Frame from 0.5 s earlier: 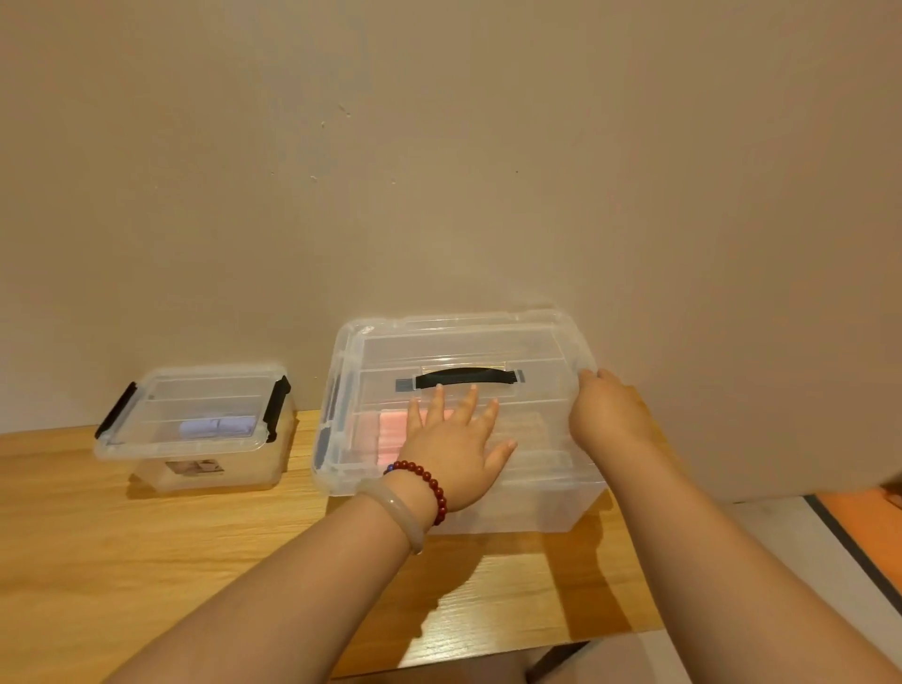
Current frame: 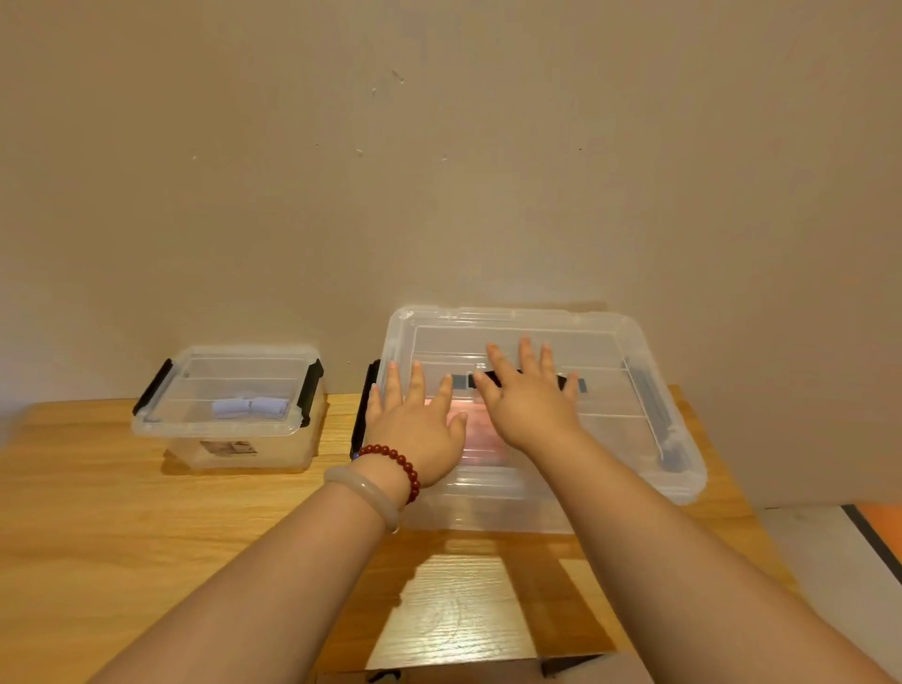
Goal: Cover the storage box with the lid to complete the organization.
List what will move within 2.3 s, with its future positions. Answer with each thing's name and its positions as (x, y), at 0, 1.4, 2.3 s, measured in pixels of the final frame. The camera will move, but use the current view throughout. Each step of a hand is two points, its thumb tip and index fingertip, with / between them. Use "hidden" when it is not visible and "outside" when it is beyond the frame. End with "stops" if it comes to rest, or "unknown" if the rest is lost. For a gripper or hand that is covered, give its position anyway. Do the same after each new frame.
left hand: (463, 406)/(451, 368) (522, 370)/(504, 331) (552, 384)/(534, 348)
right hand: (478, 371)/(489, 340) (622, 360)/(680, 351) (656, 393)/(672, 355)

